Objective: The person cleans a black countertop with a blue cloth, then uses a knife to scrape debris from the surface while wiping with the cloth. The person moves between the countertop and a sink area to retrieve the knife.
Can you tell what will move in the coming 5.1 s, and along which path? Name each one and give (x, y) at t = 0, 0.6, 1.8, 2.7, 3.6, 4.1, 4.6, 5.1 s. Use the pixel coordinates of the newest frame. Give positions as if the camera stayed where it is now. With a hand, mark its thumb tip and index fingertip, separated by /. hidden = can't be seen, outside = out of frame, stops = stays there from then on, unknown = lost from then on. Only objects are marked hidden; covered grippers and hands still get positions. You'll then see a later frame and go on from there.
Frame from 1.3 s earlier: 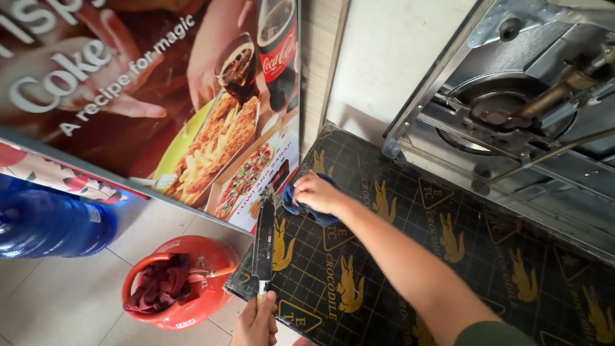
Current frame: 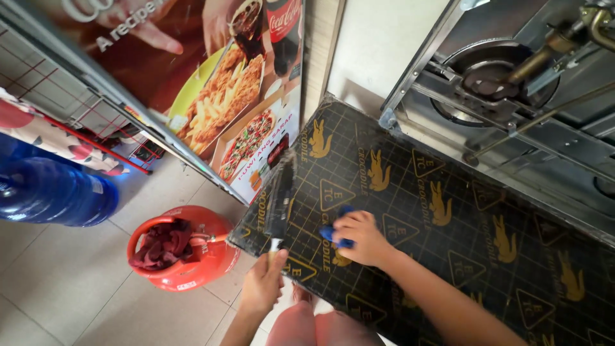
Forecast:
blue cloth: (337, 229) (377, 256) stops
black knife with wooden handle: (279, 213) (317, 203) (289, 176) (290, 207) (297, 230) (279, 244) (306, 273) (362, 306)
left hand: (282, 252)/(281, 269) (328, 287)/(329, 283) (206, 304)/(224, 298) (215, 297)/(232, 294) (236, 277)/(252, 278) (224, 256)/(237, 261) (218, 247)/(231, 254) (240, 238)/(249, 247)
right hand: (343, 250)/(338, 242) (327, 206)/(328, 203) (271, 206)/(275, 195) (287, 219)/(296, 199) (297, 246)/(313, 244) (278, 251)/(295, 248) (307, 277)/(328, 277) (356, 317)/(367, 327)

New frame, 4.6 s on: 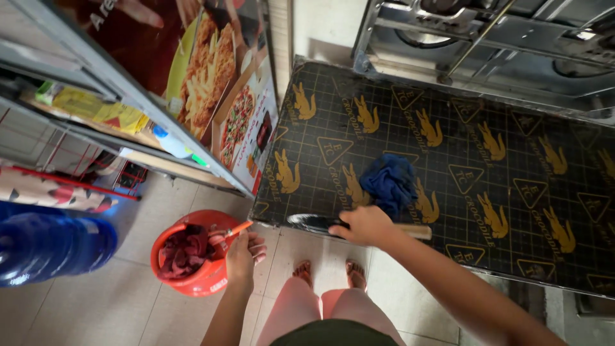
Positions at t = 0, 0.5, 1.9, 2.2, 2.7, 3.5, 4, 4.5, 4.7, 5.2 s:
blue cloth: (389, 183) (389, 183) (468, 198) (543, 235) (578, 247) (503, 239) outside (460, 315) (463, 302) (549, 227)
black knife with wooden handle: (332, 226) (389, 238) (581, 342) (560, 334) (556, 272) (491, 320) outside (488, 285) (497, 272) outside
left hand: (242, 231)/(255, 235) (260, 216)/(271, 222) (438, 232)/(447, 208) (507, 265)/(512, 251) (532, 220)/(530, 221) (462, 200)/(481, 214) (495, 315)/(507, 331) (432, 271)/(444, 284) (432, 264)/(443, 282) (518, 230)/(508, 222)
right hand: (334, 227)/(351, 224) (387, 248)/(398, 255) (585, 330)/outside (567, 326)/(541, 335) (553, 280)/(556, 283) (500, 316)/(470, 328) outside (479, 313)/(487, 286) (501, 280)/(504, 276) outside

